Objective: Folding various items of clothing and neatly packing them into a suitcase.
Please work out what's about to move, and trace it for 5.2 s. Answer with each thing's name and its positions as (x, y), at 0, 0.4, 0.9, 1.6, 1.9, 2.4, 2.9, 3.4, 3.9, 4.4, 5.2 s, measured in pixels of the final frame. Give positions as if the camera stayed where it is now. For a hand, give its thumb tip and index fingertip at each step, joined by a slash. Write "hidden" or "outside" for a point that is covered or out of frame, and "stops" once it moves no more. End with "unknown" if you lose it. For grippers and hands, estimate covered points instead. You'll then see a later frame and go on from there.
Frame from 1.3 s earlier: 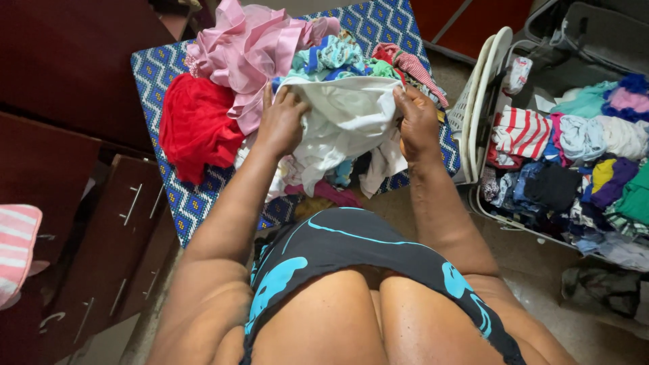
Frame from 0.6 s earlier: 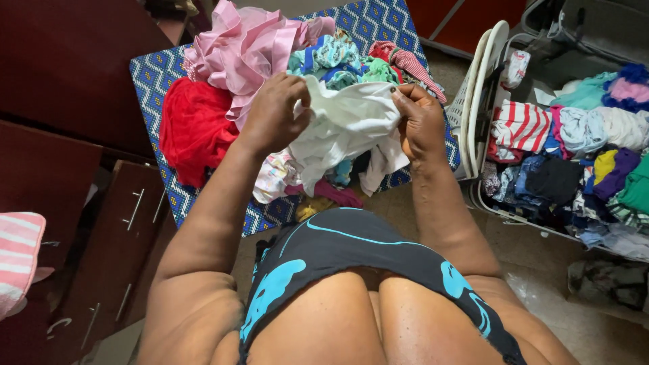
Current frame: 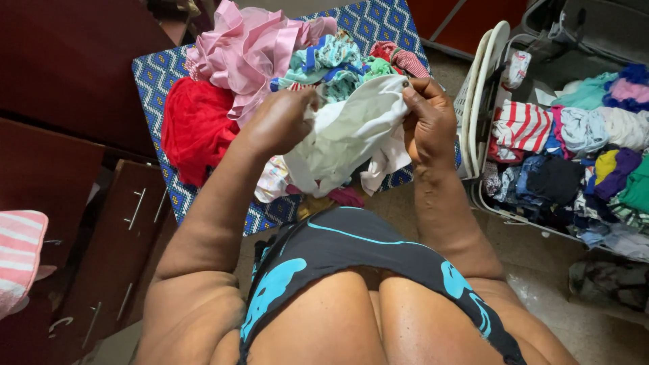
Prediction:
small white garment: (347, 132) (351, 130) (340, 150) (342, 151) (342, 151) (342, 152) (341, 152) (340, 154) (344, 173) (392, 119) (413, 95)
left hand: (308, 120)/(312, 106) (326, 126)/(321, 126) (348, 113)/(355, 118) (350, 109)/(358, 115) (353, 108)/(359, 114) (354, 106)/(360, 115) (349, 112)/(343, 121) (341, 119)/(335, 122) (352, 155)/(361, 139) (361, 81)/(365, 31) (387, 27)/outside
right hand: (409, 89)/(405, 86) (403, 91)/(404, 89) (364, 114)/(362, 110) (365, 116)/(362, 107) (365, 115)/(363, 107) (362, 120)/(359, 107) (357, 129)/(351, 112) (358, 131)/(350, 117) (377, 131)/(361, 115) (459, 89)/(473, 77) (484, 112)/(485, 107)

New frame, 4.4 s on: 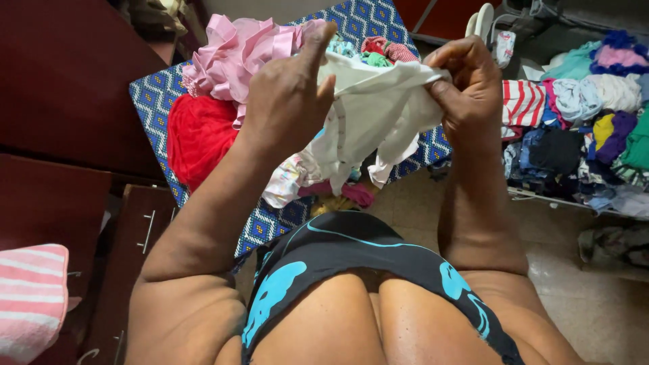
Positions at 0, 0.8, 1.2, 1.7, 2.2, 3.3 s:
small white garment: (367, 114) (383, 87) (443, 139) (502, 155) (583, 229) (582, 182)
left hand: (332, 81)/(327, 32) (347, 26)/outside (388, 114)/(392, 95) (501, 113)/(504, 118) (600, 188)/(594, 173) (532, 214)/(537, 187)
right hand: (426, 76)/(438, 61) (453, 94)/(453, 89) (572, 147)/(589, 137) (545, 141)/(559, 139) outside/(637, 198) (633, 171)/(624, 155)

